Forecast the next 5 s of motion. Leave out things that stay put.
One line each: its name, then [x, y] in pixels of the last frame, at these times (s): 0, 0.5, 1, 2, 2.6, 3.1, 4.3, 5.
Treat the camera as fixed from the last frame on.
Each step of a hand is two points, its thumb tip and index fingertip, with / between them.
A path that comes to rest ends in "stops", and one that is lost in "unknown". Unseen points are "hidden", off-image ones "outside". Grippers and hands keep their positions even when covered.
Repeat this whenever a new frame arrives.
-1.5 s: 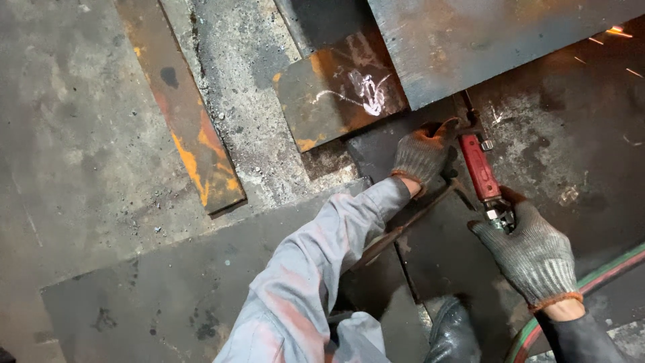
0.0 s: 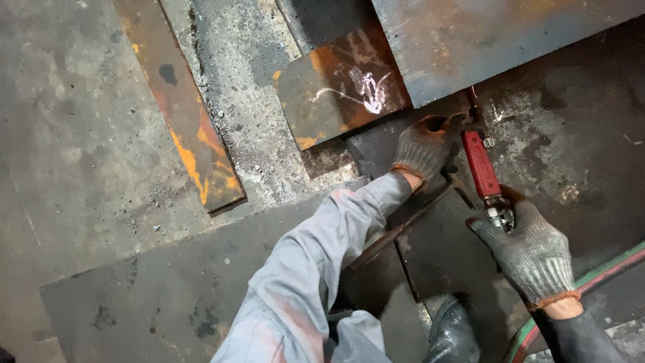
red-handled gas cutting torch: [479, 161] [481, 163] [479, 162] [478, 167] [478, 171] stops
left hand: [448, 125]/[446, 124] [457, 120]/[448, 127] [451, 129]/[443, 132] [452, 130]/[437, 146] [448, 136]/[437, 148] [442, 142]/[437, 148] [449, 142]/[441, 149] [448, 141]/[437, 151]
right hand: [470, 223]/[507, 195] [470, 224]/[510, 196] [469, 224]/[508, 191] [471, 231]/[506, 196] stops

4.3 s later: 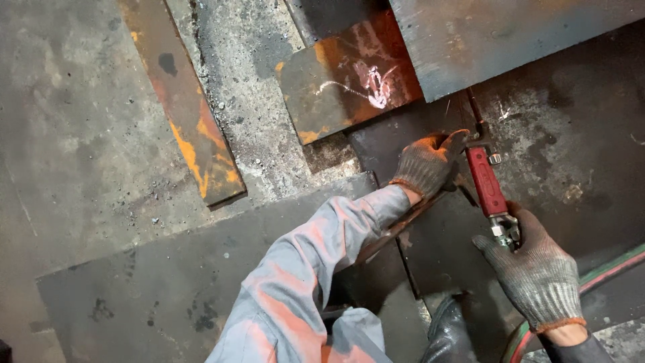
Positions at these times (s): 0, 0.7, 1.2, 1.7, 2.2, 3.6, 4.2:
left hand: [455, 140]/[446, 146] [454, 138]/[442, 147] [455, 140]/[442, 149] [448, 141]/[442, 149] [448, 145]/[444, 153] stops

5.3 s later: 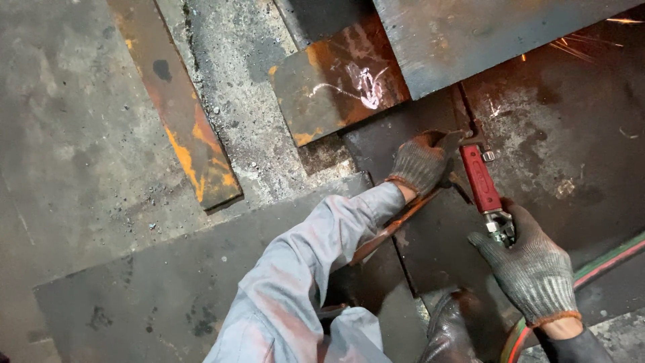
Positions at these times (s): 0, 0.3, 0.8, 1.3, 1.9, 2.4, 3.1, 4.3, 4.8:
left hand: [445, 143]/[441, 148] [455, 139]/[448, 143] [457, 136]/[445, 147] [448, 140]/[437, 152] [448, 142]/[438, 153] [444, 145]/[438, 152] [445, 145]/[437, 152] [451, 142]/[442, 156] [451, 145]/[449, 156]

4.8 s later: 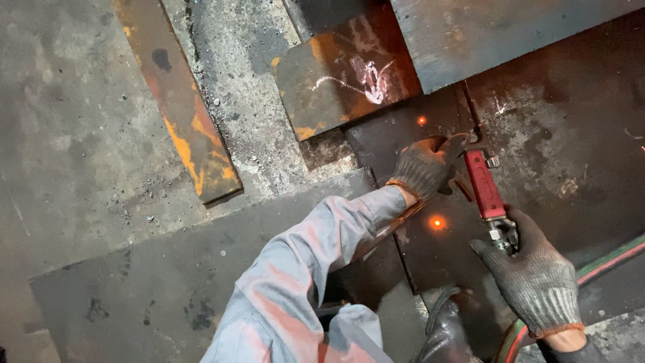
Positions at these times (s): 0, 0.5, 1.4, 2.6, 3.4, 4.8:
red-handled gas cutting torch: [483, 182] [484, 183] [485, 186] [488, 189] [486, 188] [497, 184]
left hand: [456, 142]/[452, 153] [458, 146]/[448, 156] [459, 144]/[451, 158] [462, 147]/[450, 159] [462, 145]/[457, 155] [470, 147]/[460, 150]
right hand: [472, 248]/[512, 213] [472, 250]/[515, 215] [473, 252]/[515, 217] [477, 255]/[518, 219] [478, 255]/[518, 216] [489, 249]/[529, 216]

